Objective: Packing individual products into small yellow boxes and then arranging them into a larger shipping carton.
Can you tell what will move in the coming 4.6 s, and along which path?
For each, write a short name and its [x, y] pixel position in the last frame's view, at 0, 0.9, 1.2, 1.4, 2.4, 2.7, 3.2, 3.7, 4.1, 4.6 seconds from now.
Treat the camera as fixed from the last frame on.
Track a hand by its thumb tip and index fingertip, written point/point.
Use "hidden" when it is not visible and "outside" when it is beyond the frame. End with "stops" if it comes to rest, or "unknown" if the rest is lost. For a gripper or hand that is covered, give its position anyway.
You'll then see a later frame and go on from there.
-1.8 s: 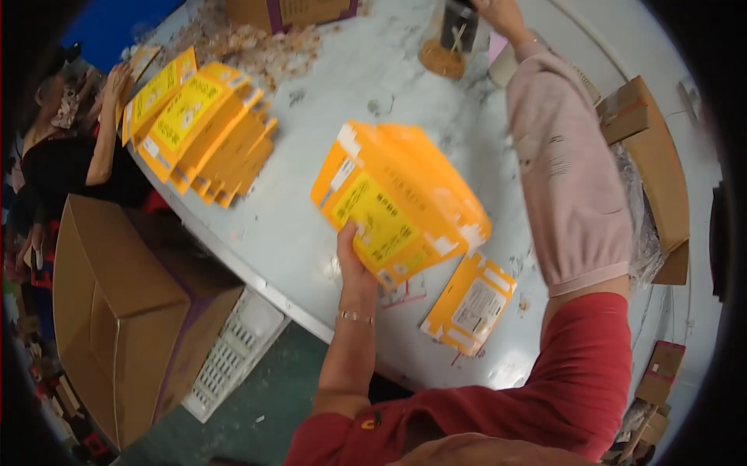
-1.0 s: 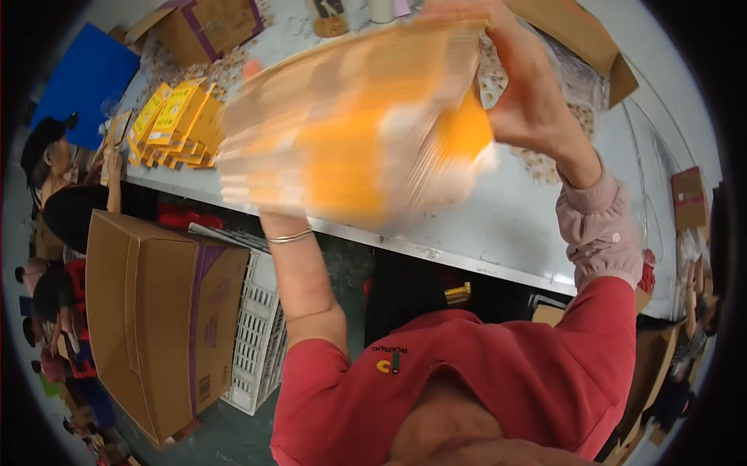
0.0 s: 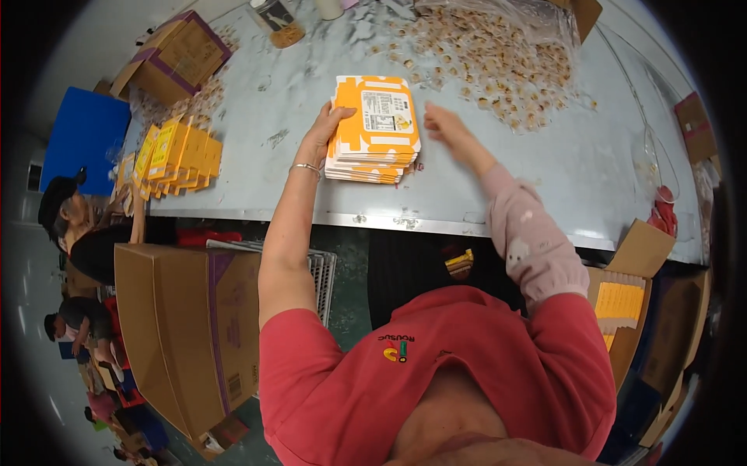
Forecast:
stack of flat yellow boxes: [373, 134] [361, 124] [376, 115] stops
small yellow box: [376, 114] [366, 104] [376, 100] [423, 112] [510, 170] [496, 194] [514, 176] [506, 182] [450, 160] [413, 155]
left hand: [353, 110]/[337, 100] [334, 95]/[331, 103] [336, 82]/[336, 89] [393, 77]/[388, 85] [492, 133]/[486, 110] [477, 157]/[482, 150] [499, 165]/[486, 134] [503, 191]/[493, 162] [429, 139]/[429, 135] [392, 132]/[394, 130]
right hand: [427, 107]/[422, 114] [385, 133]/[386, 129] [435, 99]/[453, 73] [448, 92]/[444, 70] [535, 155]/[552, 129] [525, 171]/[519, 170] [539, 165]/[552, 152] [541, 171]/[539, 147] [510, 113]/[515, 98] [510, 160]/[511, 142]

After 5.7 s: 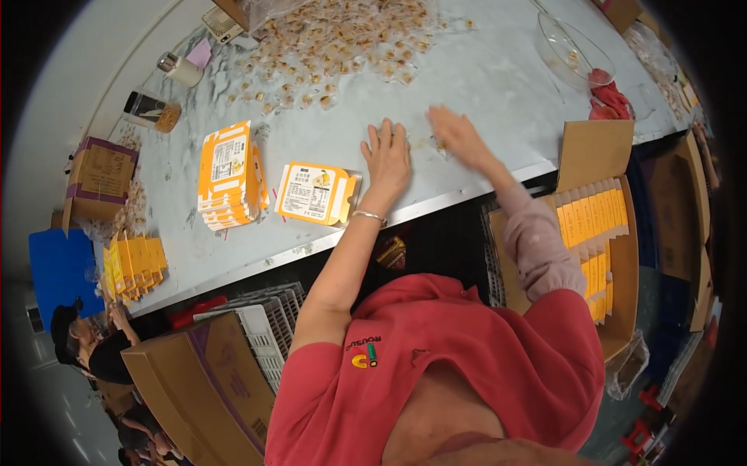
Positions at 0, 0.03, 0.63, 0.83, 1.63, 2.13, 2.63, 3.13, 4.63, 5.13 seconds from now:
small yellow box: [316, 193] [316, 193] [316, 193] [316, 193] [321, 192] [319, 189] [348, 162] [333, 133] [353, 173] [378, 176]
left hand: [408, 146]/[401, 125] [407, 148]/[399, 127] [335, 145]/[333, 107] [306, 218]/[303, 154] [334, 225]/[315, 164] [331, 223]/[304, 160] [362, 193]/[340, 134] [361, 158]/[307, 118] [342, 173]/[331, 161] [368, 174]/[348, 162]
right hand: [438, 121]/[432, 105] [442, 109]/[435, 95] [447, 83]/[439, 67] [468, 123]/[463, 97] [424, 84]/[412, 80] [452, 97]/[442, 78] [415, 162]/[395, 114] [373, 122]/[361, 73] [402, 139]/[368, 135] [428, 121]/[402, 117]

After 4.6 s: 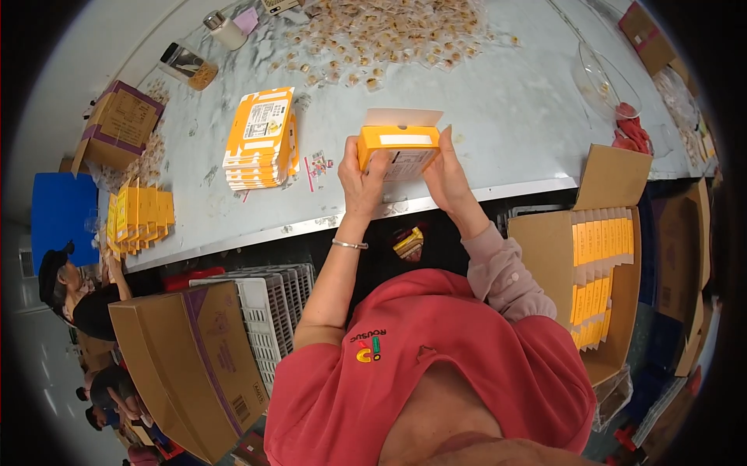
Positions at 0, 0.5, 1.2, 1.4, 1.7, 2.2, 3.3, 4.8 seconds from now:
small yellow box: [398, 149] [420, 157] [638, 249] [619, 297] hidden hidden hidden hidden
small yellow box: hidden hidden hidden hidden hidden [265, 119] [367, 147] [369, 170]
left hand: [386, 149]/[374, 137] [409, 155]/[391, 140] [397, 148]/[396, 132] [435, 167]/[436, 155] [418, 177]/[420, 162] [256, 128]/[232, 135] [335, 147]/[340, 146] [339, 160]/[329, 132]
right hand: [448, 127]/[414, 119] [471, 117]/[447, 110] [633, 272]/[648, 265] [618, 313]/[630, 306] [592, 313]/[597, 305] [637, 193]/[640, 180] [383, 118]/[369, 92] [401, 146]/[392, 132]

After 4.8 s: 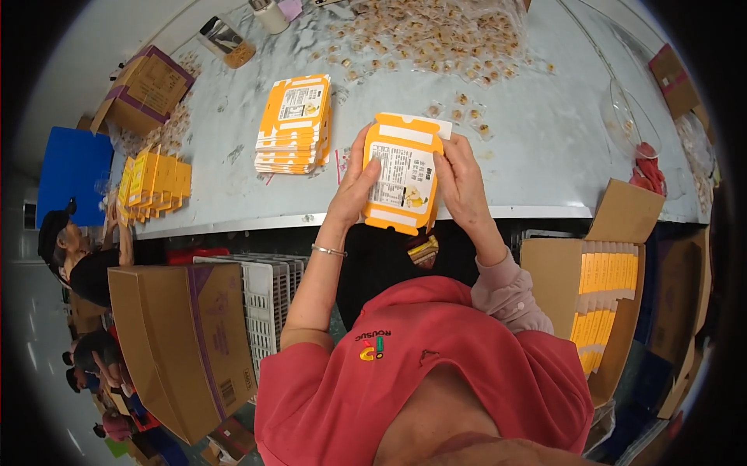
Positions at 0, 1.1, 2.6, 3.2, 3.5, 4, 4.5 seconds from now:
small yellow box: [404, 172] [381, 170] [380, 152] [426, 126] [421, 103] [430, 128] [431, 144]
handful of wrapped candies: [463, 116] [463, 116] [491, 127] [470, 115] hidden hidden hidden
left hand: [377, 158]/[369, 129] [353, 162]/[337, 149] [365, 186]/[381, 127] [429, 153]/[425, 102] [441, 133]/[395, 86] [409, 114]/[400, 96] [421, 138]/[399, 118]
right hand: [439, 154]/[432, 139] [436, 124]/[444, 96] [522, 140]/[514, 99] [451, 134]/[445, 107] [452, 113]/[467, 80] [458, 115]/[451, 111] [451, 134]/[460, 127]

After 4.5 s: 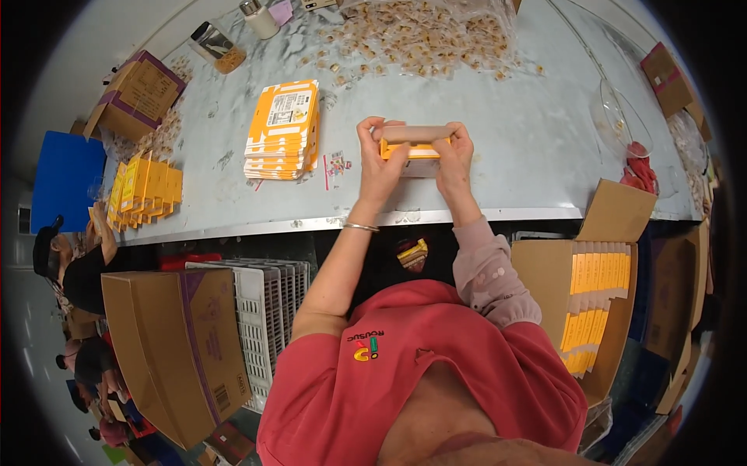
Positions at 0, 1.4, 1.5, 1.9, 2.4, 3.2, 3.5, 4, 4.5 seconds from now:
small yellow box: [416, 148] [406, 164] [408, 165] [449, 220] [626, 330] hidden hidden hidden hidden
small yellow box: hidden hidden hidden hidden hidden hidden [283, 112] [266, 108] [338, 139]
left hand: [405, 143]/[383, 124] [403, 180]/[380, 164] [402, 181]/[381, 164] [435, 203]/[444, 164] [397, 134]/[395, 122] [262, 125]/[254, 122] [258, 129]/[244, 140] [228, 128]/[230, 134] [294, 129]/[296, 137]
right hand: [436, 138]/[445, 131] [475, 137]/[436, 118] [483, 133]/[457, 104] [477, 213]/[475, 188] [622, 340]/[628, 344] unknown

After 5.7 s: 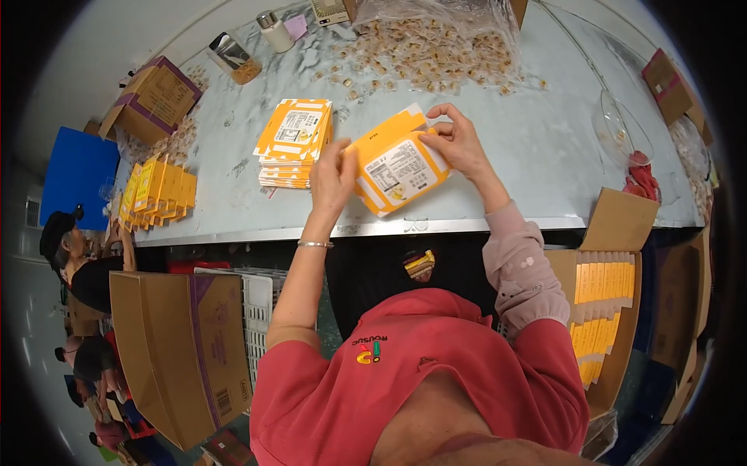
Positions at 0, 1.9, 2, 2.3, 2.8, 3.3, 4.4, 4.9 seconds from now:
small yellow box: [396, 163] [433, 162] [430, 163] [436, 169] [421, 135] [388, 175] [369, 182] [416, 156]
handful of wrapped candies: hidden hidden hidden hidden hidden [461, 129] [448, 161] [452, 162]
left hand: [358, 149]/[346, 138] [411, 159]/[388, 135] [414, 163]/[388, 135] [431, 176]/[420, 152] [420, 151]/[400, 129] [367, 174]/[359, 168] [397, 219]/[388, 159] [431, 190]/[420, 137]
right hand: [422, 134]/[430, 120] [454, 153]/[462, 141] [455, 152]/[464, 140] [460, 158]/[456, 142] [438, 66]/[443, 55] [451, 148]/[452, 121] [458, 117]/[463, 100] [453, 142]/[460, 131]

